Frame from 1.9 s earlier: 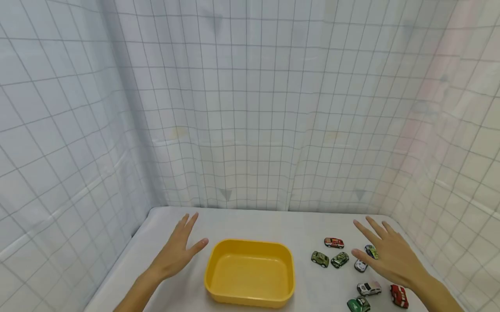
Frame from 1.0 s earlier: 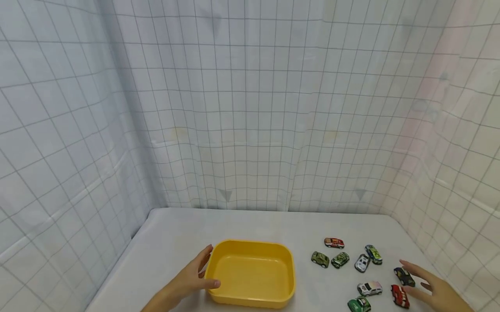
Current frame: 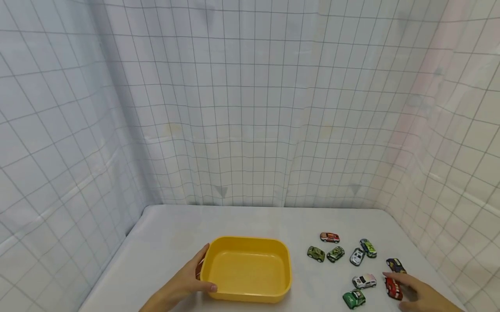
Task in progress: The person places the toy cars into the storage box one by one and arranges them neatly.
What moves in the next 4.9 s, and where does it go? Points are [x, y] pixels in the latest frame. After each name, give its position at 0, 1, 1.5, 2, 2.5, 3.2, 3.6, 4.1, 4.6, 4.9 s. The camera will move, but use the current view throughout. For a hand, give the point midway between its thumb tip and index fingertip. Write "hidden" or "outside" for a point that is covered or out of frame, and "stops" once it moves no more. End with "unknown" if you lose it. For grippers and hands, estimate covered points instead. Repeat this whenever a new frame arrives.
red toy fire truck: [394, 289] [398, 292] [392, 270] [361, 250] [325, 239] [282, 237] [262, 240] [238, 246] [228, 253] [225, 257]
right hand: [380, 288] [385, 291] [381, 272] [348, 251] [314, 240] [272, 238] [253, 242] [230, 248] [222, 257] [220, 260]

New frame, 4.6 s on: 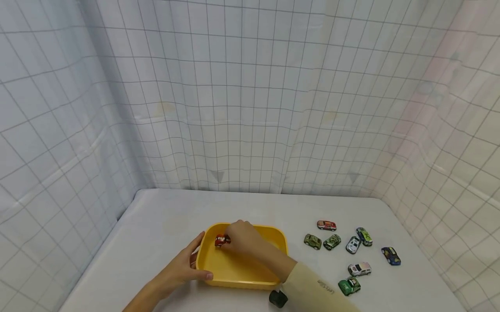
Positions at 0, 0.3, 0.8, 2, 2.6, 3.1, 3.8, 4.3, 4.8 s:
right hand: [217, 244] [216, 247] [214, 248] [238, 237] [273, 233] [291, 233] [316, 233] [341, 236] [366, 240]

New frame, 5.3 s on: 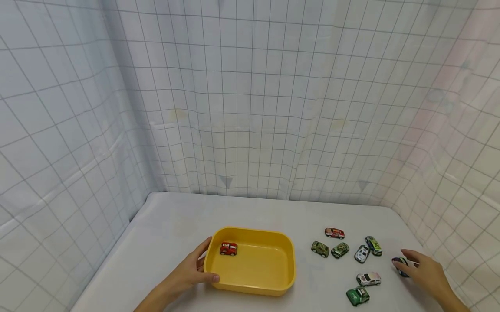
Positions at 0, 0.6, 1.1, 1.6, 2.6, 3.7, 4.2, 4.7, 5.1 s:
dark blue toy car: [402, 266] [402, 265] [399, 259] [388, 247] [342, 235] [301, 234] [278, 235] [259, 241] [252, 246]
right hand: [389, 256] [391, 265] [388, 258] [377, 245] [330, 233] [288, 233] [266, 235] [247, 241] [239, 247]

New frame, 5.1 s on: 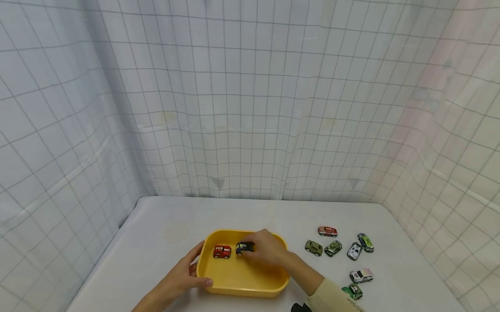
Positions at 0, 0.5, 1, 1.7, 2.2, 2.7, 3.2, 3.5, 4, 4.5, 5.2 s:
right hand: [233, 249] [232, 252] [232, 252] [242, 247] [254, 243] [269, 245] [289, 246] [301, 247] [317, 257] [333, 277] [338, 291]

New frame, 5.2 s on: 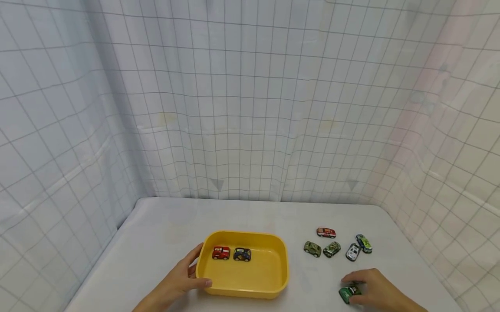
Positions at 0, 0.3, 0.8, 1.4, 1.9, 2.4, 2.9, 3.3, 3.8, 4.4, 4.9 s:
bright green toy truck: [350, 294] [349, 293] [349, 287] [331, 264] [298, 250] [283, 245] [268, 246] [265, 249] [263, 254] stops
right hand: [337, 292] [336, 296] [336, 290] [316, 264] [284, 250] [269, 246] [255, 246] [251, 252] [252, 257] [251, 256] [252, 251]

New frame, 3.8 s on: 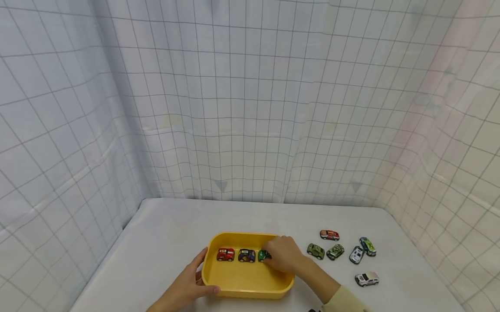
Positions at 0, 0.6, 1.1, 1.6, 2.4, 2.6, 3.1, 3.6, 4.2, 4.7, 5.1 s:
white and pink toy car: [366, 279] [366, 279] [366, 279] [366, 279] [366, 279] [366, 279] [366, 279] [366, 279] [367, 278] [364, 270] [356, 264]
right hand: [255, 259] [254, 257] [255, 252] [267, 249] [293, 249] [303, 251] [326, 254] [348, 272] [352, 278] [348, 272] [341, 266]

